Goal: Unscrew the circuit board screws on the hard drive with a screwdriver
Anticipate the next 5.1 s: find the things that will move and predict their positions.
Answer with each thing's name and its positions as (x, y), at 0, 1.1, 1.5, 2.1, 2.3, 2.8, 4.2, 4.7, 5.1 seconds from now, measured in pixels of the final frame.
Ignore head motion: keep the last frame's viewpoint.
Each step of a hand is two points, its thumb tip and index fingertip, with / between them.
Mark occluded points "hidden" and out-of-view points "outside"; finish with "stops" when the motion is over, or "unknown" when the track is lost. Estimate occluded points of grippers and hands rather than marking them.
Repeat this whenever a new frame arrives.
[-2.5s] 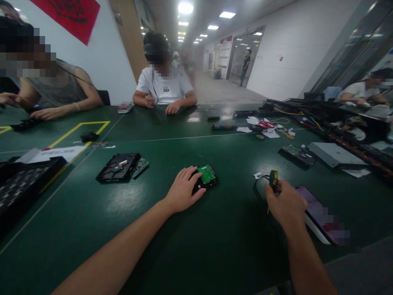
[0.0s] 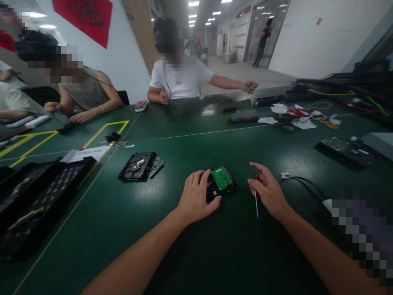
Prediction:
black hard drive with green circuit board: (220, 183) (220, 184) (219, 184) (220, 185) (220, 183) (220, 183) (226, 190) (227, 190) (225, 179)
screwdriver with green and yellow handle: (254, 188) (259, 190) (260, 192) (248, 177) (244, 171) (229, 158) (264, 183) (263, 184) (270, 190)
left hand: (218, 197)/(212, 170) (216, 198)/(212, 172) (216, 198)/(212, 173) (219, 198)/(212, 172) (219, 197)/(212, 172) (219, 197)/(213, 170) (224, 206)/(222, 177) (218, 209)/(225, 172) (210, 184)/(213, 162)
right hand: (248, 178)/(249, 164) (248, 172)/(247, 164) (249, 172)/(249, 164) (240, 162)/(242, 160) (224, 159)/(227, 156) (216, 155)/(219, 153) (240, 173)/(240, 172) (241, 173)/(240, 173) (245, 181)/(245, 180)

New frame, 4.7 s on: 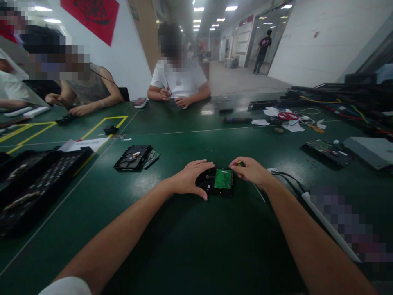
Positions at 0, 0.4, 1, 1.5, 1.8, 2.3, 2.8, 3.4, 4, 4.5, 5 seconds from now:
black hard drive with green circuit board: (217, 181) (216, 173) stops
screwdriver with green and yellow handle: (250, 177) (256, 182) (250, 181) (237, 174) (234, 174) (234, 175) (234, 175) (239, 175) stops
left hand: (207, 199)/(216, 166) (202, 176)/(206, 156) (218, 192)/(211, 166) (217, 191)/(215, 169) (215, 189)/(215, 171) (216, 190)/(217, 174) stops
right hand: (231, 167)/(230, 167) (234, 174)/(234, 174) (230, 174)/(230, 174) (223, 168)/(221, 170) (221, 168)/(219, 169) (221, 170)/(219, 172) (221, 171)/(218, 172) (226, 167)/(223, 165) (223, 174)/(218, 173) stops

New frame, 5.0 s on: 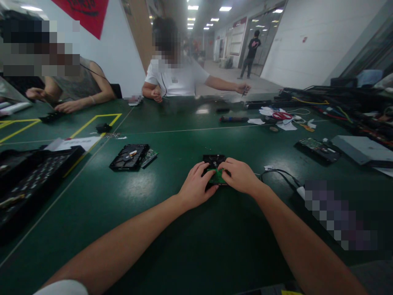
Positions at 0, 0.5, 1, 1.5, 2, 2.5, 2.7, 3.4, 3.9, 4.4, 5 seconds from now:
screwdriver with green and yellow handle: (240, 173) (239, 173) (241, 171) (242, 173) (242, 173) (238, 156) (242, 149) (237, 150) (232, 152) (227, 154) (227, 155)
right hand: (224, 171)/(219, 171) (223, 170)/(219, 170) (223, 169)/(220, 170) (223, 170)/(220, 172) (223, 170)/(219, 172) (233, 159)/(227, 144) (240, 151)/(242, 132) (236, 151)/(244, 133) (230, 154)/(241, 135) (226, 158)/(237, 139) (225, 158)/(235, 140)

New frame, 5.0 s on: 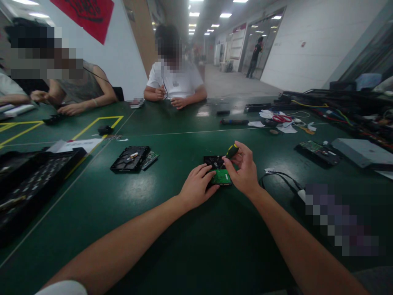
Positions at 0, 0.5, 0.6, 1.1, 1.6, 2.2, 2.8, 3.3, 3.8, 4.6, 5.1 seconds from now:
right hand: (225, 161)/(235, 142) (225, 161)/(235, 142) (225, 161)/(234, 143) (224, 158)/(229, 142) (226, 155)/(228, 141) (224, 156)/(227, 142) (224, 156)/(227, 141) (226, 156)/(227, 141) (223, 156)/(229, 144) (229, 154)/(228, 140) (228, 152)/(226, 143)

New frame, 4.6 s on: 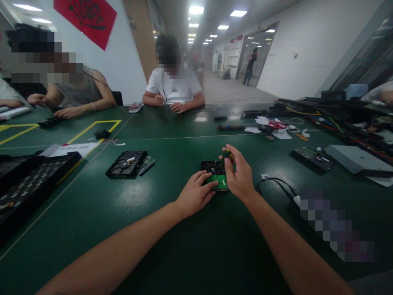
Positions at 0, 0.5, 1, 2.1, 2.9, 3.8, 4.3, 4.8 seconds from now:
black hard drive with green circuit board: (214, 176) (215, 176) (213, 176) (205, 175) stops
screwdriver with green and yellow handle: (224, 160) (224, 158) (218, 157) (210, 159) (209, 159) stops
left hand: (213, 192)/(218, 183) (214, 193)/(217, 182) (212, 191)/(216, 181) (204, 191)/(208, 181) (207, 191)/(206, 175) (205, 190)/(208, 182) stops
right hand: (226, 160)/(224, 146) (224, 157)/(222, 149) (217, 155)/(214, 150) (209, 146)/(207, 149) (206, 148)/(205, 151) (208, 148)/(206, 150) (206, 147)/(203, 150) (204, 150)/(204, 151)

